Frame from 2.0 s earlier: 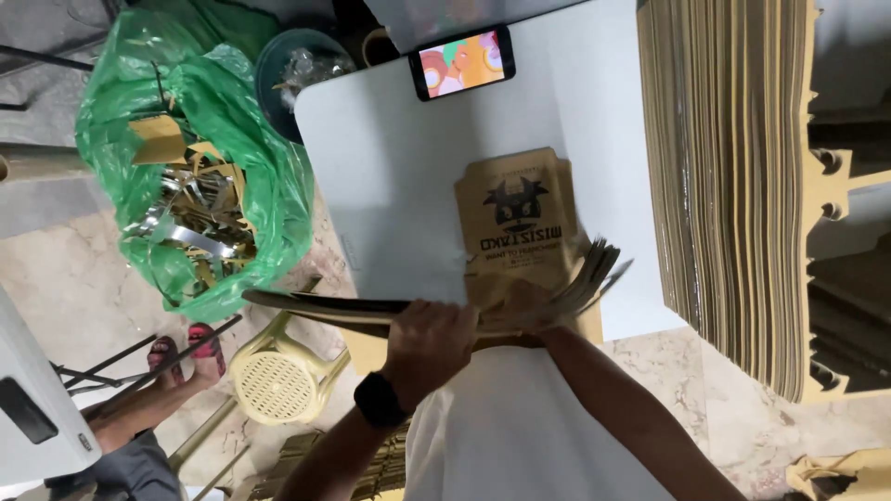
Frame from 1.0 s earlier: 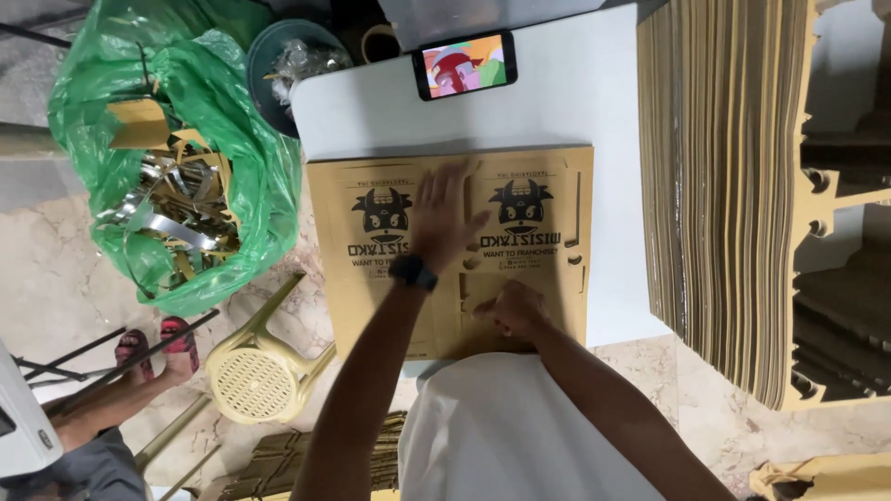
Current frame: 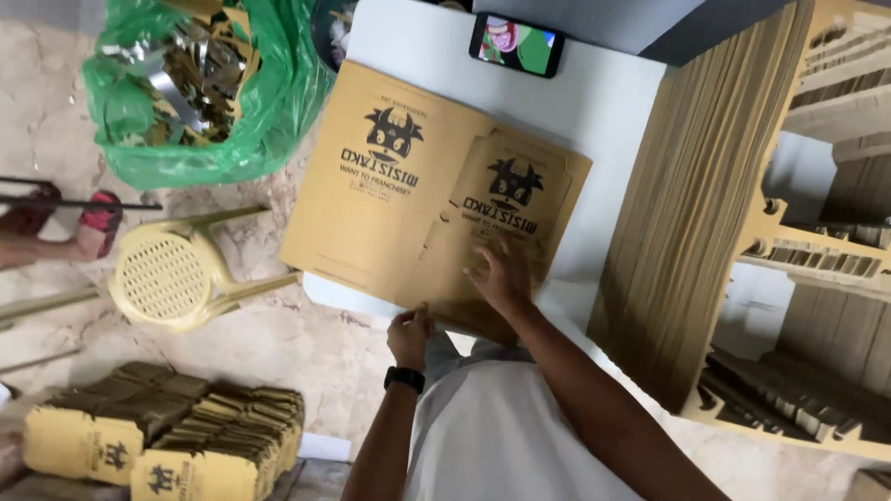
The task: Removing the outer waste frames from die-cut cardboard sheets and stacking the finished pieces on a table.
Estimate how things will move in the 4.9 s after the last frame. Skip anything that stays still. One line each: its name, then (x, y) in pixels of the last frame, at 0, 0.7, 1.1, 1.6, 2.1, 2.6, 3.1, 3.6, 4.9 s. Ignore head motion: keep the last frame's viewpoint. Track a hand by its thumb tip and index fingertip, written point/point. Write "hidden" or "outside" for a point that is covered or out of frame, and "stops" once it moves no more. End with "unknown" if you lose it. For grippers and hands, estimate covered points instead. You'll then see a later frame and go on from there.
stack of printed die-cut cardboard sheets: (434, 205) (425, 220) (427, 223) (418, 219) (413, 212) (414, 207) (425, 204) (435, 218) (450, 207)
left hand: (425, 306)/(418, 315) (423, 318)/(419, 329) (431, 321)/(421, 323) (428, 322)/(429, 328) (431, 321)/(425, 331) (434, 330)/(432, 344) (439, 333)/(436, 347) (460, 353)/(453, 350) (497, 348)/(536, 282)
right hand: (464, 268)/(475, 247) (463, 298)/(476, 254) (451, 296)/(461, 288) (439, 344)/(455, 345) (432, 341)/(450, 342) (434, 334)/(449, 338) (444, 322)/(452, 324) (519, 345)/(511, 363) (510, 342)/(489, 364)

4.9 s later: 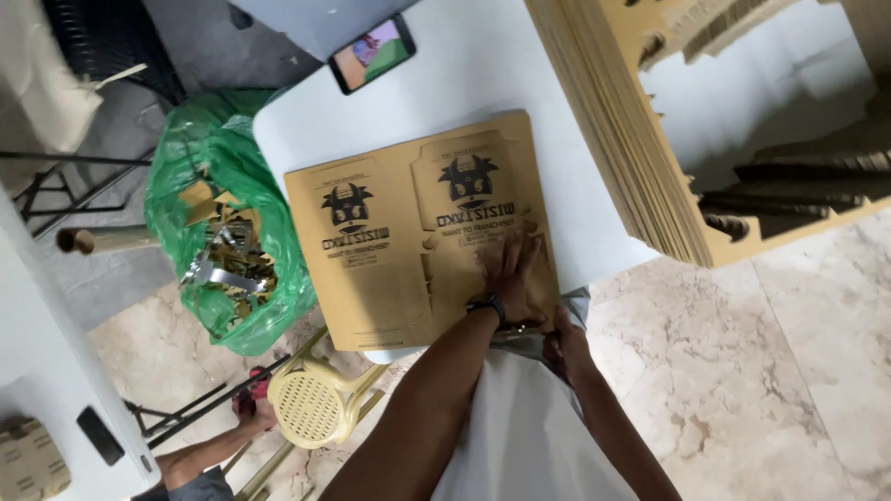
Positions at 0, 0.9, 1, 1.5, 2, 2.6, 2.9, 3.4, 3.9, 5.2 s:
left hand: (545, 318)/(537, 239) (548, 316)/(539, 244) (554, 310)/(538, 242) (521, 261)/(536, 232) (532, 307)/(533, 237) (538, 293)/(526, 241) (542, 286)/(503, 228) (541, 283)/(496, 223) (536, 278)/(496, 222) (544, 285)/(499, 224)
right hand: (560, 303)/(554, 336) (558, 301)/(557, 330) (548, 311)/(556, 333) (543, 313)/(550, 332) (540, 304)/(558, 333) (548, 293)/(562, 284) (547, 290)/(558, 283) (547, 292)/(555, 278) (553, 273)/(562, 267) (541, 290)/(551, 274)

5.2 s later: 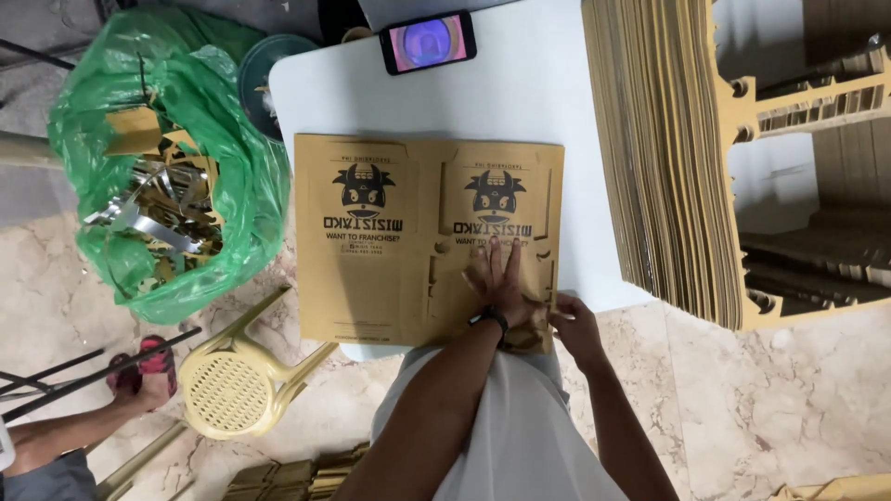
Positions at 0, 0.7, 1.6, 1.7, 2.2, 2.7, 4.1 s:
left hand: (546, 308)/(515, 242) (549, 312)/(517, 243) (553, 313)/(519, 243) (550, 313)/(519, 243) (528, 313)/(534, 257) (523, 319)/(529, 265) (418, 336)/(412, 326)
right hand: (544, 313)/(553, 299) (537, 336)/(543, 342) (545, 348)/(539, 347) (544, 351)/(542, 349) (537, 334)/(534, 350) (541, 339)/(539, 360) (448, 315)/(469, 331)

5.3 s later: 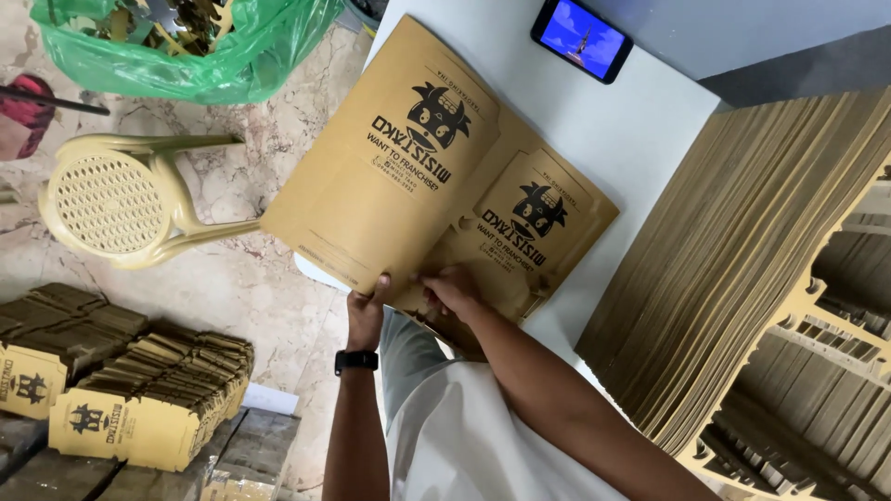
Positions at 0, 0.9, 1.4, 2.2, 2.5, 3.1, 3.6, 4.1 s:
right hand: (419, 277)/(424, 293) (409, 276)/(420, 284) (408, 271)/(422, 293) (425, 262)/(425, 290) (425, 258)/(426, 287) (422, 257)/(424, 285) (425, 259)/(425, 280) (410, 280)/(422, 292)

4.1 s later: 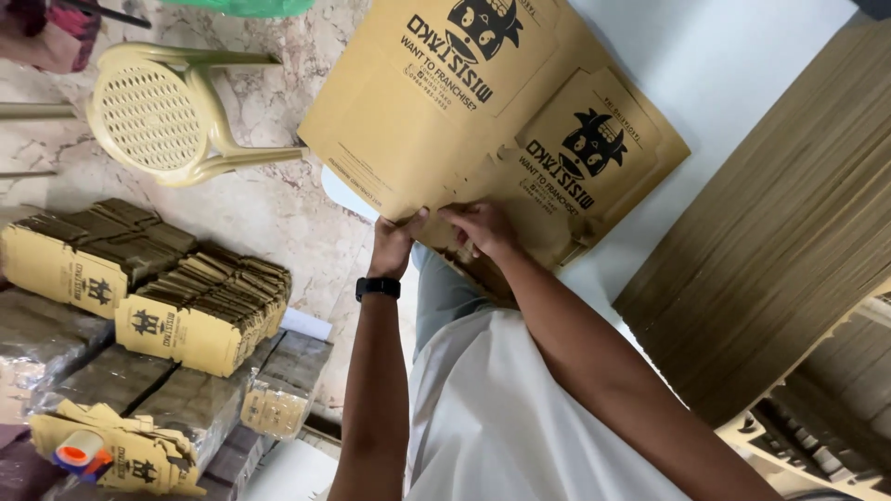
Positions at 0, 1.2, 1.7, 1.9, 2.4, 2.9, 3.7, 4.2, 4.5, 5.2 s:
stack of printed die-cut cardboard sheets: (494, 122) (504, 122) (498, 130) (512, 123) (521, 120) (516, 129) (495, 129) (493, 137) (494, 133) (486, 130)
left hand: (435, 209)/(419, 185) (561, 88)/(603, 21) (576, 76)/(585, 50) (586, 79)/(593, 57) (588, 91)/(594, 59) (579, 86)/(600, 57) (416, 224)/(401, 235) (443, 238)/(418, 234) (419, 229)/(418, 226) (431, 227)/(427, 221)
right hand: (441, 216)/(453, 232) (480, 172)/(483, 182) (518, 163)/(498, 181) (532, 134)/(504, 164) (482, 180)/(484, 186) (480, 178)/(479, 196) (469, 176)/(472, 200) (455, 237)/(470, 251) (449, 233)/(468, 252) (462, 225)/(466, 238)

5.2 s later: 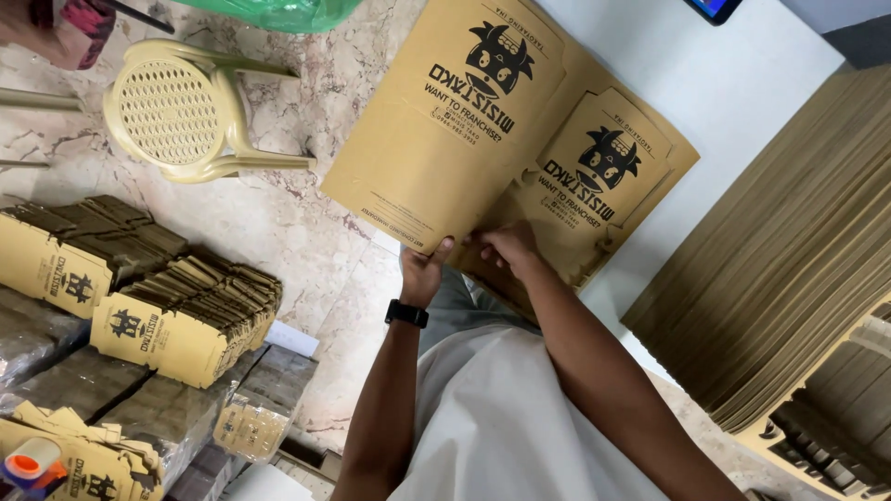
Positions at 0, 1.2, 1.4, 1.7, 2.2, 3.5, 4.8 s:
stack of printed die-cut cardboard sheets: (510, 142) (506, 145) (505, 142) (501, 142) (501, 147) (525, 139) (534, 134)
left hand: (453, 228)/(448, 224) (463, 252)/(432, 245) (466, 246)/(436, 241) (463, 256)/(441, 258) (461, 255)/(442, 251) (440, 220)/(429, 237) (540, 308)/(520, 304)
right hand: (478, 232)/(480, 245) (452, 246)/(480, 268) (451, 244)/(479, 268) (451, 249)/(479, 267) (460, 239)/(484, 261) (471, 250)/(487, 261) (575, 307)/(591, 315)

